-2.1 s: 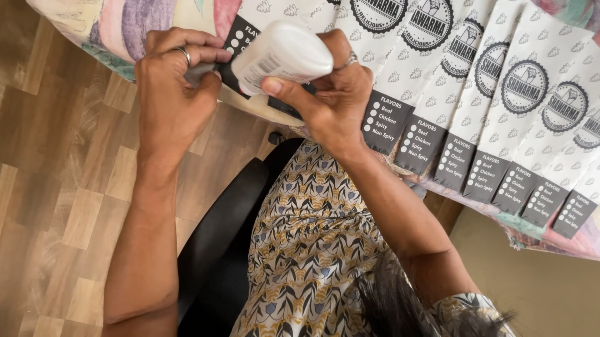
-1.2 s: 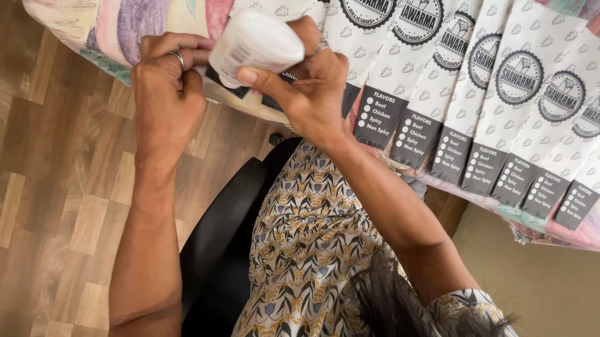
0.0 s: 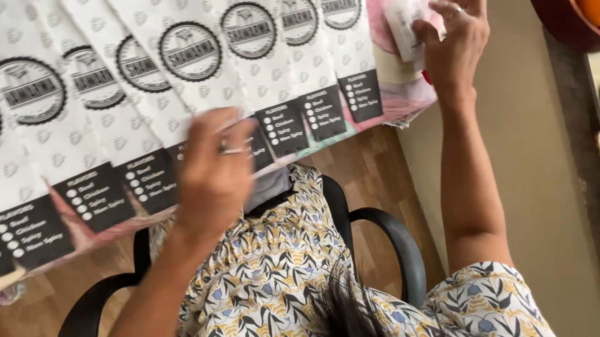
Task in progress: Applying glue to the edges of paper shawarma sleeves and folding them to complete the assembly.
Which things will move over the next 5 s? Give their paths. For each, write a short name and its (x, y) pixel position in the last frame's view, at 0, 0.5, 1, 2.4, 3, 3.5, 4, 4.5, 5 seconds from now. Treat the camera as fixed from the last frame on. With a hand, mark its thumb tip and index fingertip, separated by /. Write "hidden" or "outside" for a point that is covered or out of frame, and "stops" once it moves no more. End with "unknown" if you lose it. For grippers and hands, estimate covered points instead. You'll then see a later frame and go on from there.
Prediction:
white glue bottle with red tip: (409, 26) (427, 42) stops
paper shawarma sleeve: (307, 64) (307, 64) (307, 64) (307, 64) (317, 60) (322, 61) (321, 59) (323, 54) (323, 54)
left hand: (229, 132)/(242, 119) (365, 122)/(369, 106) (364, 119)/(357, 116) (338, 136)/(342, 126) (321, 138)/(317, 139) (322, 132)/(316, 128) (322, 125)/(318, 126) (281, 151)/(282, 141) (289, 156)/(287, 151)
right hand: (420, 21)/(430, 9) (380, 113)/(385, 100) (382, 108)/(384, 109) (360, 123)/(357, 117) (347, 122)/(346, 123) (335, 117)/(349, 112) (338, 118)/(346, 111) (349, 110)/(342, 103) (311, 139)/(310, 140)

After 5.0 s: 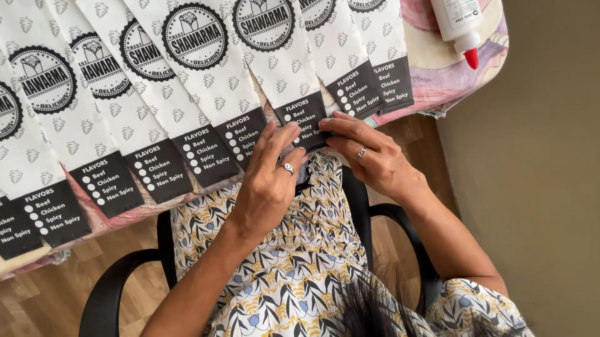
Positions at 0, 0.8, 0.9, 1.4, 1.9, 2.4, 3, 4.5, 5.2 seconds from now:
paper shawarma sleeve: (282, 69) (285, 68) (283, 70) (284, 70) (292, 60) (292, 46) stops
paper shawarma sleeve: (219, 87) (219, 87) (219, 87) (219, 87) (219, 87) (240, 88) (237, 84) (240, 61) (240, 61)
paper shawarma sleeve: (175, 103) (175, 103) (175, 103) (175, 103) (175, 103) (175, 103) (175, 103) (186, 101) (193, 98)
left hand: (305, 158)/(303, 153) (297, 149)/(296, 145) (295, 149)/(298, 143) (297, 147)/(301, 143) (265, 172)/(265, 164) (265, 174)/(263, 168) (262, 160)/(254, 163) (222, 188)/(213, 178) (218, 172)/(206, 172)
right hand: (327, 142)/(326, 143) (322, 130)/(329, 126) (322, 130)/(329, 126) (312, 134)/(321, 124) (321, 128)/(309, 119) (287, 162)/(281, 162) (277, 149)/(281, 147) (230, 176)/(224, 172) (233, 161)/(240, 163)

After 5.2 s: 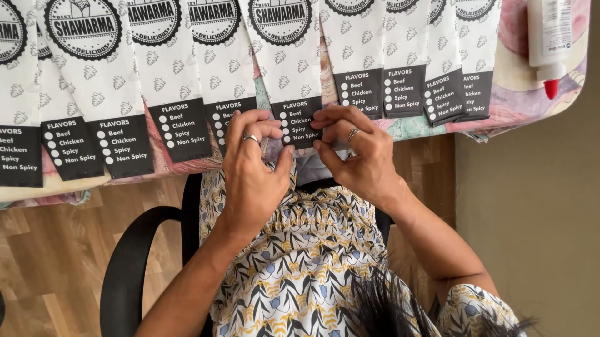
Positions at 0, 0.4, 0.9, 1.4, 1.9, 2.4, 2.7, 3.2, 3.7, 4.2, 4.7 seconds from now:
paper shawarma sleeve: (291, 68) (292, 72) (282, 74) (283, 66) (326, 43) stops
paper shawarma sleeve: (224, 70) (224, 70) (224, 70) (224, 70) (269, 61) (269, 71) (266, 71) (265, 71) (260, 71) (300, 49) (297, 47)
paper shawarma sleeve: (169, 71) (169, 71) (169, 71) (169, 71) (169, 71) (169, 71) (169, 71) (169, 71) (169, 71) (227, 57) (250, 56)
left hand: (288, 146)/(280, 144) (279, 148)/(277, 135) (282, 147)/(281, 129) (257, 142)/(263, 121) (296, 157)/(281, 117) (279, 159)/(279, 151) (277, 150)/(274, 153) (270, 146)/(263, 134) (269, 140)/(263, 131) (315, 134)/(280, 97) (264, 159)/(251, 130)
right hand: (315, 138)/(322, 142) (319, 137)/(314, 133) (304, 136)/(309, 129) (308, 136)/(300, 133) (307, 143)/(300, 135) (299, 150)/(299, 149) (300, 141)/(302, 145) (297, 137)/(296, 129) (301, 139)/(294, 129) (340, 125)/(326, 101) (276, 159)/(269, 138)

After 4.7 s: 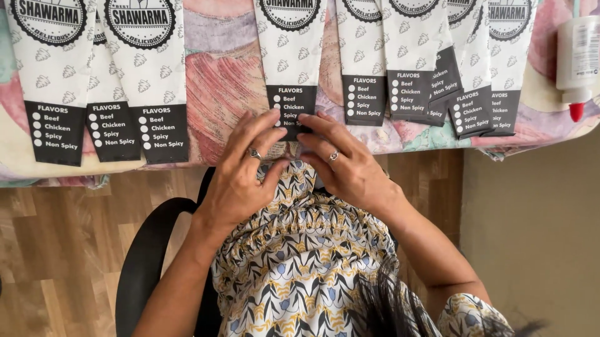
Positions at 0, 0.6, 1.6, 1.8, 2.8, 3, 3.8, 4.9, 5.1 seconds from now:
paper shawarma sleeve: (292, 58) (300, 74) (295, 75) (296, 76) (304, 74) (344, 56) (349, 47) stops
paper shawarma sleeve: (150, 76) (150, 76) (150, 76) (150, 76) (149, 74) (216, 70) (288, 79) (282, 78) (282, 78)
left hand: (292, 159)/(284, 129) (295, 159)/(291, 146) (287, 139)/(283, 131) (317, 144)/(288, 124) (242, 118)/(204, 91) (314, 126)/(279, 93) (285, 162)/(279, 149) (270, 143)/(270, 130) (291, 143)/(269, 124)
right hand: (307, 158)/(302, 138) (315, 151)/(314, 153) (317, 140)/(315, 137) (316, 141)/(315, 136) (321, 144)/(307, 134) (360, 132)/(342, 114) (310, 160)/(307, 152) (304, 145)/(301, 140) (303, 148)/(301, 138)

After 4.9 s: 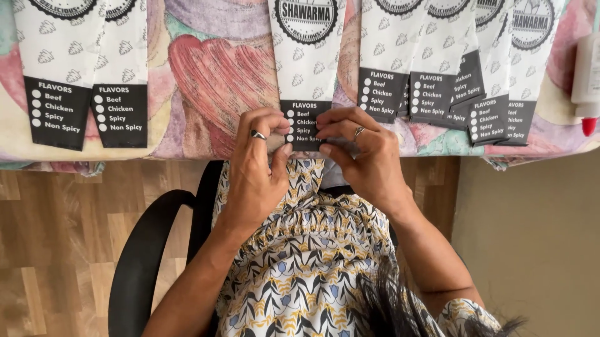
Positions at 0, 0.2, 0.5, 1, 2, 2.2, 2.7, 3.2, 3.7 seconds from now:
paper shawarma sleeve: (307, 72) (306, 72) (305, 69) (351, 62) (372, 53) stops
paper shawarma sleeve: (121, 56) (121, 56) (121, 56) (256, 54) (307, 69) (307, 70) (305, 70) (303, 72) (355, 53)
paper shawarma sleeve: (58, 51) (58, 51) (58, 51) (58, 51) (58, 51) (58, 51) (58, 51) (58, 51) (193, 58)
left hand: (284, 140)/(286, 126) (308, 141)/(285, 119) (243, 126)/(247, 114) (332, 126)/(293, 82) (296, 158)/(290, 153) (294, 147)/(285, 149) (286, 144)/(285, 129) (282, 132)/(271, 115) (247, 97)/(191, 56)
right hand: (319, 144)/(317, 138) (318, 146)/(318, 136) (317, 146)/(314, 139) (357, 140)/(346, 127) (327, 159)/(323, 150) (326, 147)/(324, 147) (314, 140)/(319, 132) (318, 141)/(318, 135) (352, 132)/(349, 116)

